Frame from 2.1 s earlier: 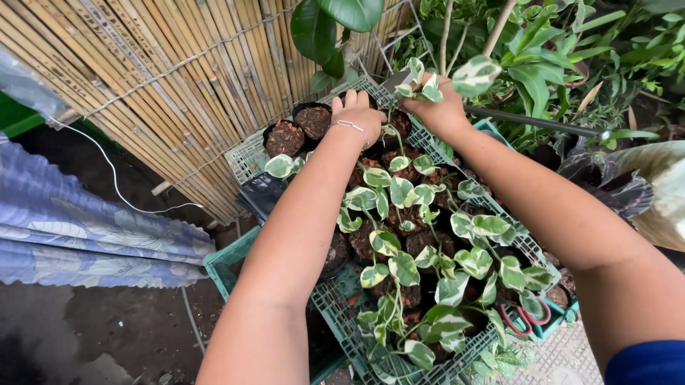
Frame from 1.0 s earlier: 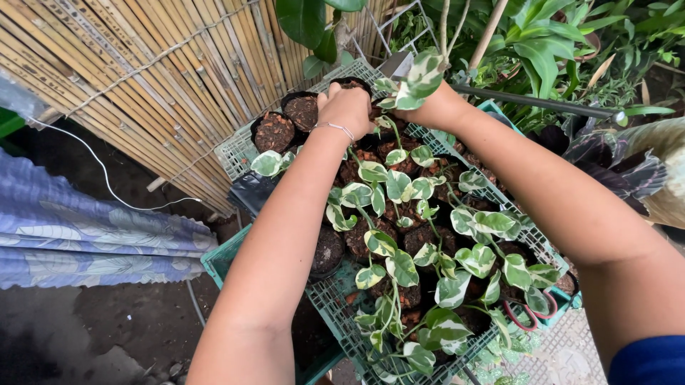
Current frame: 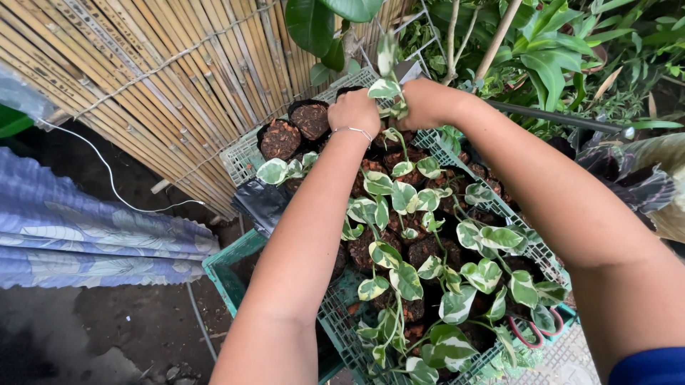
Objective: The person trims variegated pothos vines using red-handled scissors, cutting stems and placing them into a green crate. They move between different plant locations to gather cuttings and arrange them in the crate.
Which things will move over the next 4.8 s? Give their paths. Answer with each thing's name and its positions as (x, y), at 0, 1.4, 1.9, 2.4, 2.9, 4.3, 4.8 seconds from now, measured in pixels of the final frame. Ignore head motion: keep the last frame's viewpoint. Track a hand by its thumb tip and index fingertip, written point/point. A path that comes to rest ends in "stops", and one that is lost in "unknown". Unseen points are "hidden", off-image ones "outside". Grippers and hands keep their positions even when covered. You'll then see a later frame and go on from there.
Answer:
variegated pothos cutting: (387, 83) (396, 91) (420, 127) (401, 83) (399, 99) (403, 112) (403, 112)
left hand: (367, 105)/(368, 105) (362, 109)/(368, 107) (390, 152)/(396, 107) (390, 124)/(378, 116) (381, 136)/(378, 113) (356, 110)/(366, 93) (336, 256)/(337, 230)
right hand: (397, 128)/(391, 110) (398, 134)/(402, 113) (426, 133)/(416, 125) (413, 142)/(414, 137) (410, 130)/(406, 118) (452, 133)/(445, 111) (553, 288)/(550, 272)

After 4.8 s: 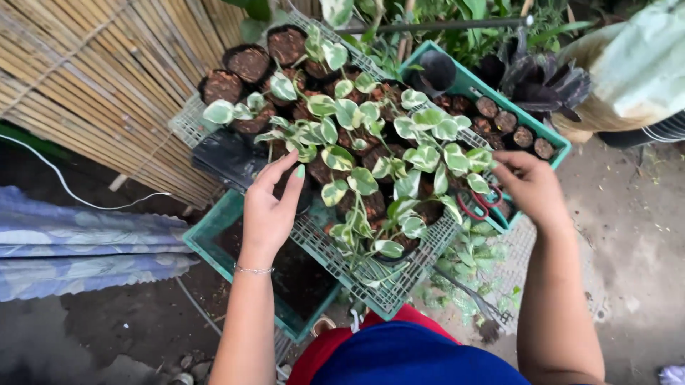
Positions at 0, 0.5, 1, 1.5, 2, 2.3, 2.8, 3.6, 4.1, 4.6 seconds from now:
red-handled scissors: (475, 198) (494, 185) (615, 119) (459, 324) outside outside outside outside outside outside
left hand: (301, 172)/(297, 151) (291, 176)/(292, 161) (284, 210)/(270, 179) (474, 344)/(468, 318) outside outside outside outside outside outside
right hand: (495, 167)/(492, 157) (487, 200)/(500, 172) (577, 182)/(619, 120) outside outside outside outside outside outside outside

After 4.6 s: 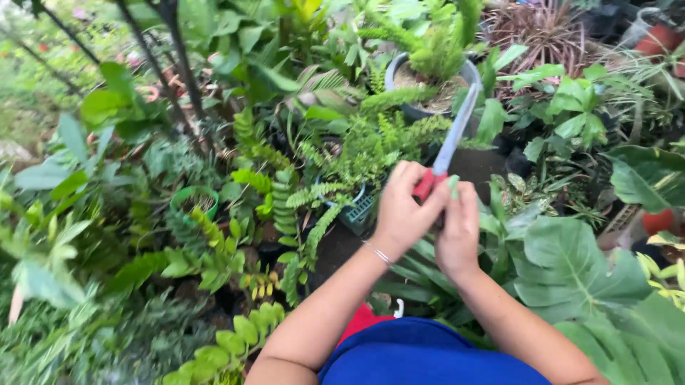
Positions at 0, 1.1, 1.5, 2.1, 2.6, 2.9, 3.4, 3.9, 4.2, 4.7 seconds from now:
red-handled scissors: (438, 169) outside outside outside outside outside outside outside outside outside
left hand: (447, 185)/(428, 182) outside outside outside outside outside outside outside outside outside
right hand: (452, 193)/(443, 197) (542, 14)/(542, 8) outside outside outside outside outside outside outside outside

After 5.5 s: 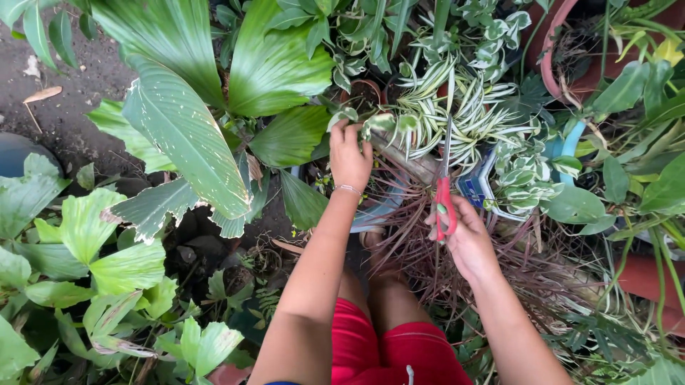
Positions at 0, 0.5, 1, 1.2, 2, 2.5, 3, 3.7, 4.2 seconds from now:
red-handled scissors: (443, 180) (447, 186) (409, 190) (405, 168) (421, 155) (432, 147) (455, 127) (436, 163) (449, 105)
small variegated pothos sprig: (385, 124) (389, 150) (399, 160) (394, 166) (416, 139) (343, 135) (354, 138) (366, 127) hidden
left hand: (366, 142)/(358, 127) (395, 163)/(399, 149) (401, 172)/(398, 163) (395, 177)/(391, 170) (418, 151)/(417, 142) (349, 136)/(369, 148) (366, 145)/(360, 136) (373, 129)/(363, 126) (379, 124)/(373, 129)
right hand: (444, 211)/(438, 199) (449, 216)/(443, 205) (414, 219)/(419, 199) (404, 194)/(416, 174) (404, 166)/(411, 166) (430, 166)/(435, 153) (458, 153)/(457, 140) (441, 184)/(447, 163) (453, 132)/(456, 112)

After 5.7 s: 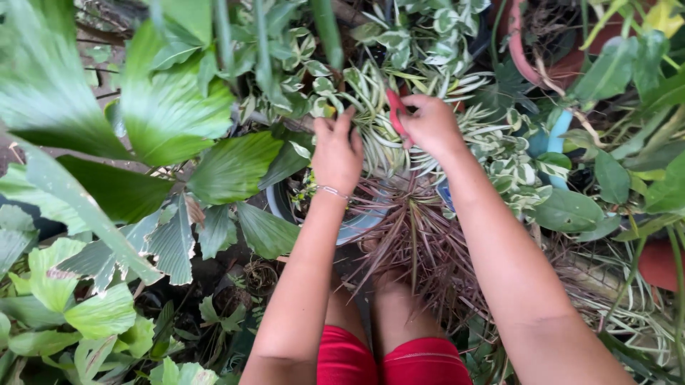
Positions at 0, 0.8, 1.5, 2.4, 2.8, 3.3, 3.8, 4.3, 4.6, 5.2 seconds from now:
red-handled scissors: (391, 94) (398, 80) (468, 157) (541, 247) (563, 265) (536, 257) (539, 264) (526, 270) (503, 222) (541, 237)
left hand: (355, 133)/(351, 110) (340, 172)/(340, 150) (377, 166)/(376, 137) (480, 229)/(472, 214) (472, 200)/(465, 183) (459, 198)/(475, 182) (491, 207)/(485, 179) (466, 201)/(471, 195) (471, 218)/(475, 216) (475, 218)/(481, 211)
right hand: (398, 117)/(397, 102) (400, 97)/(410, 82) (469, 179)/(469, 169) (538, 284)/(544, 255) (568, 304)/(576, 275) (544, 286)/(540, 267) (555, 291)/(542, 279) (538, 306)/(531, 277) (507, 248)/(490, 241) (551, 261)/(538, 250)

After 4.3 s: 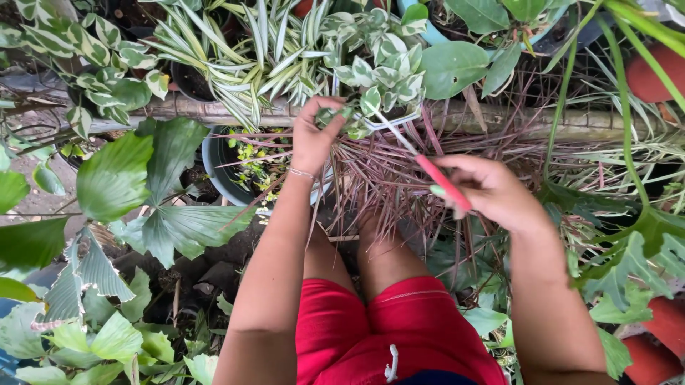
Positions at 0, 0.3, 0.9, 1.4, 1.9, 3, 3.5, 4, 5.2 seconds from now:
red-handled scissors: (422, 160) (377, 121) (434, 117) (431, 107) (434, 107) (420, 94) (413, 89) (395, 31) (209, 182)
leafy variegated pothos cutting: hidden hidden (357, 31) (372, 25) (385, 28) (339, 23) outside (276, 47) (147, 211)
left hand: (345, 116)/(342, 108) (354, 132)/(353, 128) (351, 130)/(350, 121) (373, 46)/(365, 47) (376, 57)/(374, 42) (357, 39)/(348, 34) (317, 5)/outside (314, 95)/(309, 74) (103, 219)/(117, 186)
right hand: (441, 193)/(434, 165) (387, 148)/(378, 147) (450, 139)/(439, 133) (450, 128)/(440, 124) (450, 131)/(436, 131) (425, 126)/(426, 104) (424, 121)/(425, 96) (356, 101)/(375, 50) (219, 229)/(210, 192)

